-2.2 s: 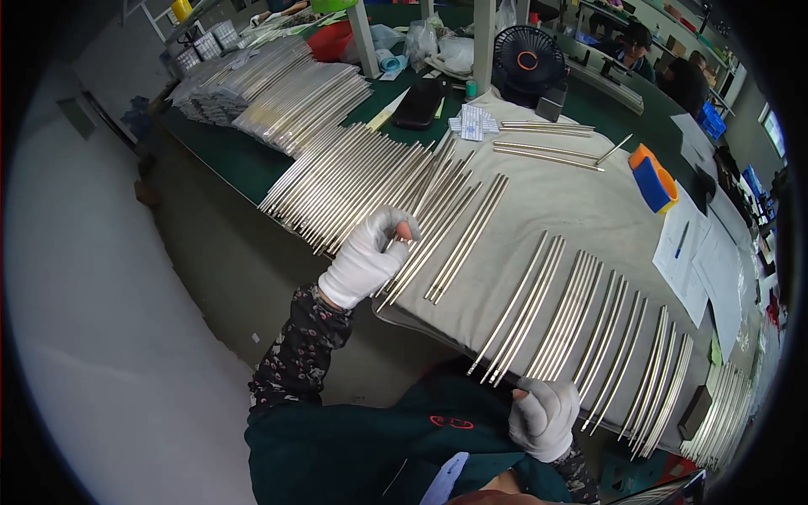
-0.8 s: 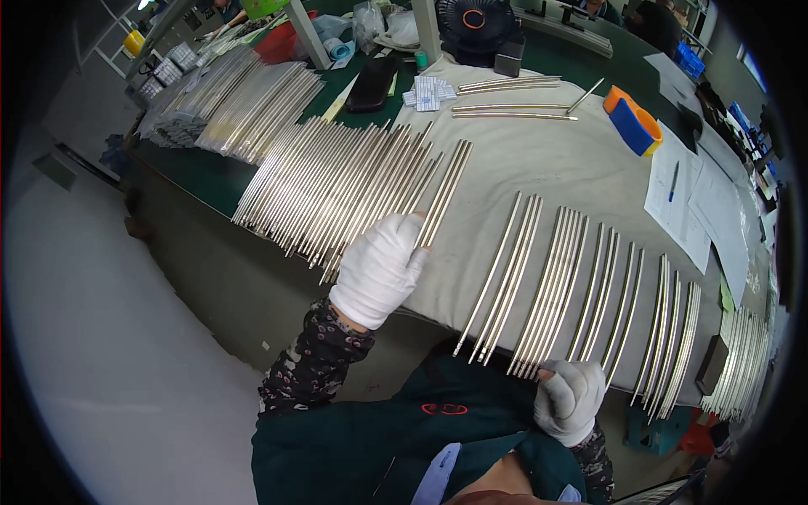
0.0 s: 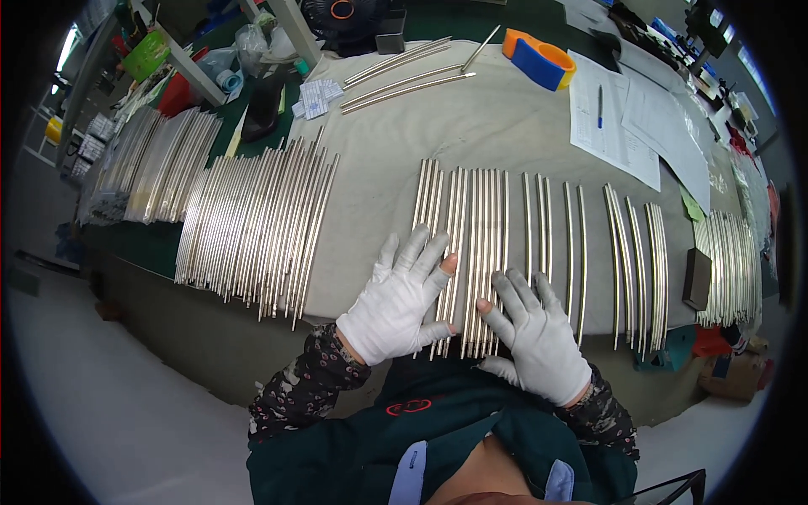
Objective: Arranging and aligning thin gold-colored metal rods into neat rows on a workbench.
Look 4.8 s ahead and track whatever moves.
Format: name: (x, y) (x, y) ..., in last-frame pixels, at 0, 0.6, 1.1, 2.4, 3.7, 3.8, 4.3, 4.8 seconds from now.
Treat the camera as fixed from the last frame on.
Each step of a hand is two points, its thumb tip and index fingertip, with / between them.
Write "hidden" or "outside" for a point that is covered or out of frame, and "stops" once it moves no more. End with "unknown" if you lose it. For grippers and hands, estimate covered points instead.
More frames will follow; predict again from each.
small bunch of gold rods: (424, 240) (475, 247) hidden hidden hidden hidden hidden hidden
row of gold rods: (487, 259) (533, 263) (528, 257) (540, 259) (537, 260) (535, 260) (537, 262) (548, 261)
left hand: (456, 327)/(452, 246) (477, 391)/(519, 319) (494, 372)/(536, 310) (500, 378)/(521, 299) (502, 361)/(524, 318) (500, 359)/(522, 318) (504, 357)/(521, 328) (521, 357)/(532, 338)
right hand: (486, 362)/(490, 303) (520, 380)/(550, 300) (515, 364)/(537, 298) (557, 370)/(595, 287) (563, 355)/(575, 325) (561, 358)/(574, 327) (552, 368)/(576, 333) (531, 374)/(561, 332)

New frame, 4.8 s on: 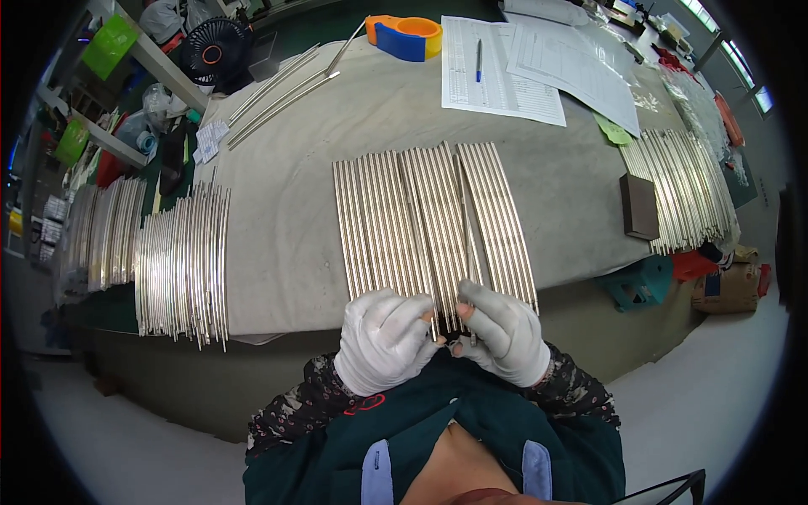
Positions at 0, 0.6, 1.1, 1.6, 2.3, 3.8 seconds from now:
few gold rods: (467, 240) (457, 246) (445, 267) (448, 259) (416, 243) (244, 247)
left hand: (436, 338)/(435, 317) (423, 340)/(414, 316) (449, 276)/(455, 279) (458, 280)/(467, 280) (421, 281)/(428, 268) (287, 300)/(252, 259)
right hand: (448, 353)/(460, 305) (427, 331)/(416, 300) (479, 354)/(485, 329) (525, 309)/(529, 308) (498, 340)/(491, 337) (508, 273)/(522, 212)

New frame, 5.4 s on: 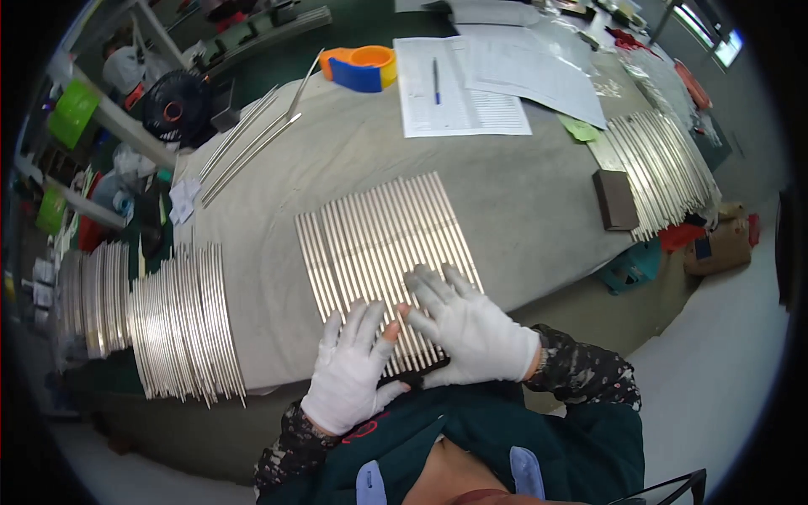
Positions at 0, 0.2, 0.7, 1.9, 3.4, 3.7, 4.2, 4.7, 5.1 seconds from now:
dark brown rectangular block: (615, 199) (615, 199) (605, 162) (515, 72) stops
light green paper note: (579, 129) (579, 129) (579, 129) (567, 118) (594, 94) stops
row of gold rods: (385, 265) (368, 270) (383, 276) stops
wide batch of gold rods: (644, 178) (644, 178) (644, 178) (644, 178) (593, 185) (553, 207) (559, 210) (558, 216) (550, 221)
left hand: (411, 389)/(403, 322) (374, 396)/(357, 322) (413, 307)/(420, 244) unknown
right hand: (426, 377)/(408, 309) (423, 357)/(407, 284) (583, 192)/(612, 158) (564, 100)/(560, 75) (597, 160)/(606, 166) (560, 189)/(569, 185) (589, 184)/(593, 170) (562, 240)/(570, 195) (645, 267)/(645, 240)

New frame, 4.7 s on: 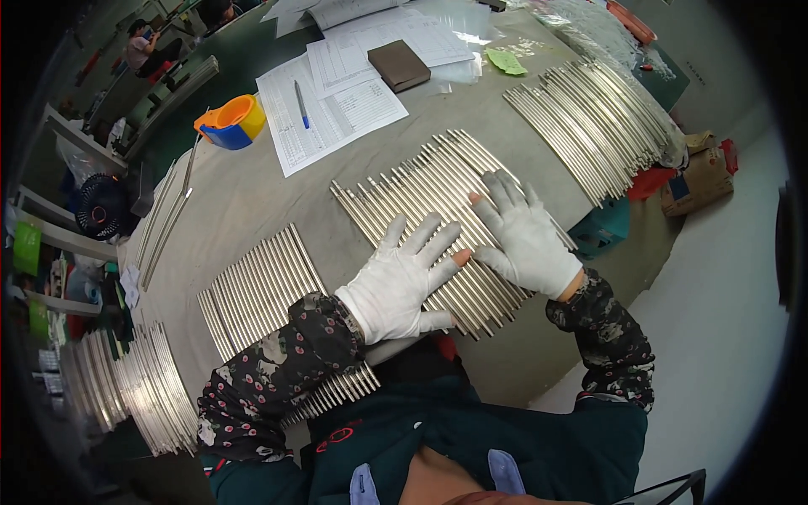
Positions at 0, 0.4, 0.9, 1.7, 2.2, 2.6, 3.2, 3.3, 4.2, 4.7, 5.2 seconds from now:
wide batch of gold rods: (448, 230) (454, 230) (464, 233) (449, 241) (446, 238) (461, 232) stops
bundle of gold rods: hidden hidden hidden hidden hidden hidden (393, 264) (393, 264) (389, 266) (387, 280) (382, 287)
left hand: (452, 321)/(463, 250) (359, 223)/(346, 164) (379, 260)/(373, 185) (400, 342)/(407, 270) (383, 311)/(385, 254) (381, 312)/(383, 256) (379, 307)/(392, 259) (378, 308)/(393, 263) (381, 300)/(390, 266) (396, 303)/(404, 288) (381, 316)/(390, 308)
right hand: (477, 247)/(481, 192) (592, 257)/(592, 221) (572, 263)/(571, 224) (516, 322)/(532, 264) (461, 334)/(460, 320) (458, 323)/(458, 320) (463, 324)/(463, 325) (462, 325)/(458, 325) (452, 322)/(454, 324) (442, 345)/(444, 350) (481, 308)/(470, 330)

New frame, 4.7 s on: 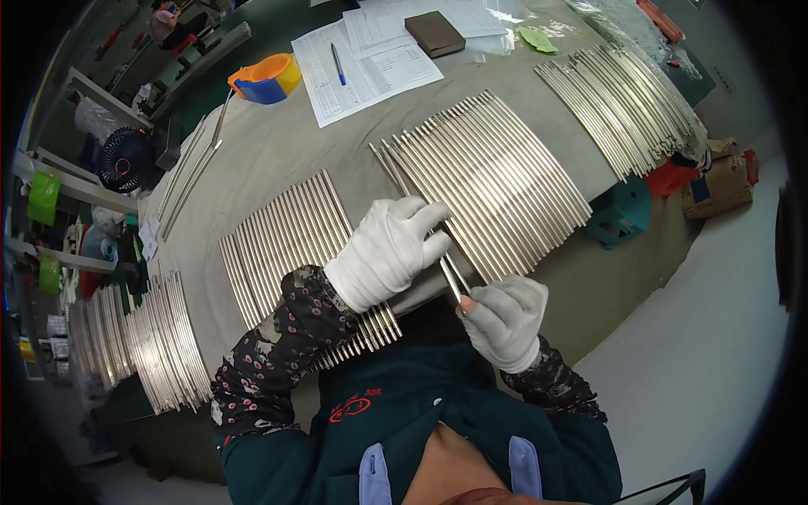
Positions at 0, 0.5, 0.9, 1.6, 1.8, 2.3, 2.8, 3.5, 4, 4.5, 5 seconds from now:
bundle of gold rods: (420, 227) (414, 237) (415, 232) (429, 228) (429, 230) (428, 229) (431, 231) (433, 229) (434, 226) (403, 235) (404, 240)
left hand: (426, 253)/(436, 237) (410, 267)/(420, 258) (415, 267)/(424, 258) (463, 249)/(497, 234) (453, 258)/(458, 255) (456, 260)/(459, 253) (462, 258)/(464, 251) (466, 252)/(484, 244) (471, 247)/(486, 235) (426, 257)/(436, 258) (421, 268)/(425, 266)
right hand: (470, 299)/(473, 301) (510, 267)/(496, 291) (500, 273)/(495, 289) (495, 289)/(494, 297) (508, 299)/(497, 309) (512, 265)/(502, 287) (505, 273)/(497, 298) (507, 272)/(494, 294) (499, 280)/(488, 304) (497, 288)/(488, 305) (504, 279)/(493, 296)

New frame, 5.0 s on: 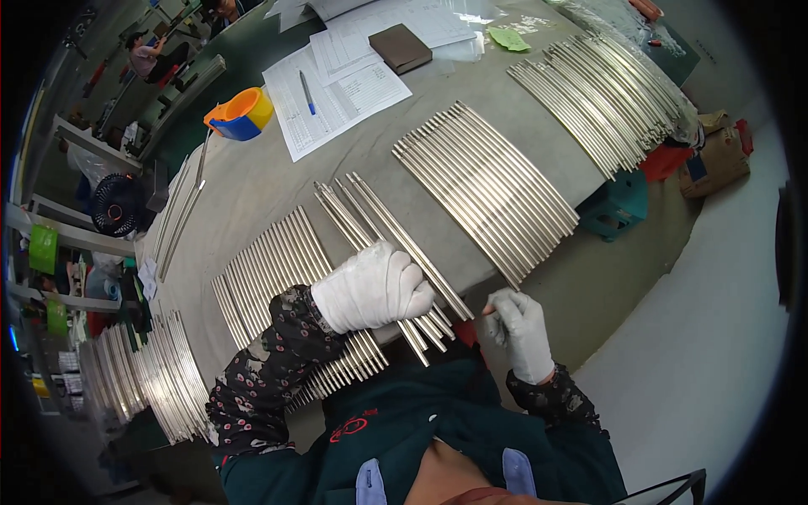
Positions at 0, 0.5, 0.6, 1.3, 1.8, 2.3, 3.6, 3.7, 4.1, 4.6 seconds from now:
bundle of gold rods: (385, 269) (399, 257) (400, 257) (398, 257) (402, 263) stops
pair of gold rods: hidden hidden hidden hidden hidden hidden (507, 179) (507, 179) (512, 180) (494, 211)
left hand: (405, 295)/(408, 293) (421, 284)/(424, 279) (421, 284)/(425, 279) (416, 284)/(424, 279) (420, 283)/(427, 283) (424, 289)/(423, 287) (421, 288)/(431, 289) (421, 288)/(428, 290) (422, 294)/(420, 293) (425, 292)/(429, 293)
right hand: (492, 297)/(484, 315) (520, 270)/(513, 289) (525, 266)/(517, 283) (538, 280)/(533, 289) (458, 332)/(456, 340) (557, 231)/(548, 248) (572, 231)/(557, 250) (567, 221)/(554, 242) (571, 234)/(565, 258) (538, 292)/(535, 319)

